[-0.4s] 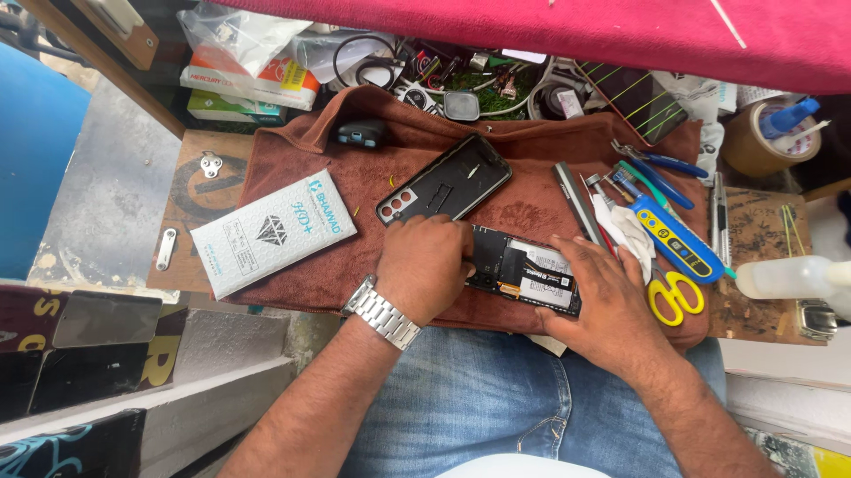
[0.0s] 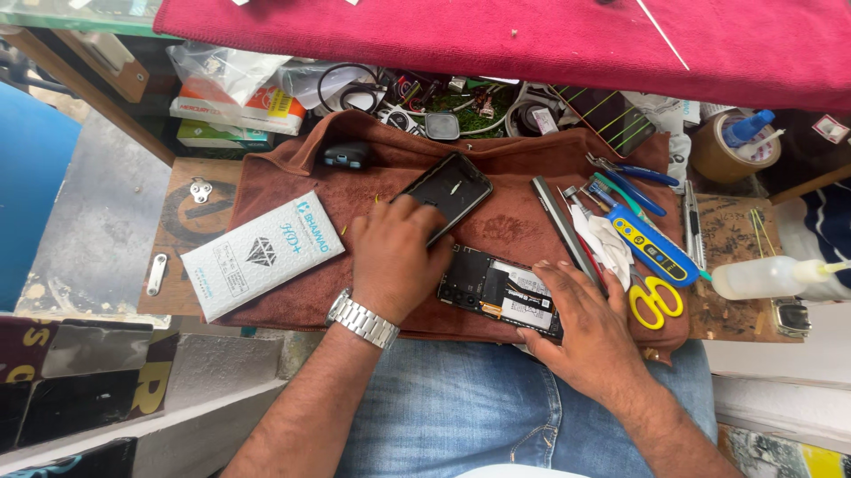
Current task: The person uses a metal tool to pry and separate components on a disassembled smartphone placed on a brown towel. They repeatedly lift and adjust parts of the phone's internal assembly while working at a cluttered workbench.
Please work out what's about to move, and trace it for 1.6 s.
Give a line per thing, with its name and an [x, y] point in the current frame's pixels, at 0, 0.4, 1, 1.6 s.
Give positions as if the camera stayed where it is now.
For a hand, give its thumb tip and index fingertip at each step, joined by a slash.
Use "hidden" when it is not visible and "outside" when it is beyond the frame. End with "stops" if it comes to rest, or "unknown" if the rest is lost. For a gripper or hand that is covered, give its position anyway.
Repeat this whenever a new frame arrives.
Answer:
small silver metal strip: [456, 189] [456, 189] [447, 193] [520, 182]
left hand: [446, 241]/[435, 227] [425, 225]/[408, 214] [431, 227]/[431, 223] [442, 237]/[441, 199]
right hand: [524, 336]/[541, 267] [496, 215]/[497, 201] [457, 192]/[459, 179] [527, 193]/[530, 190]

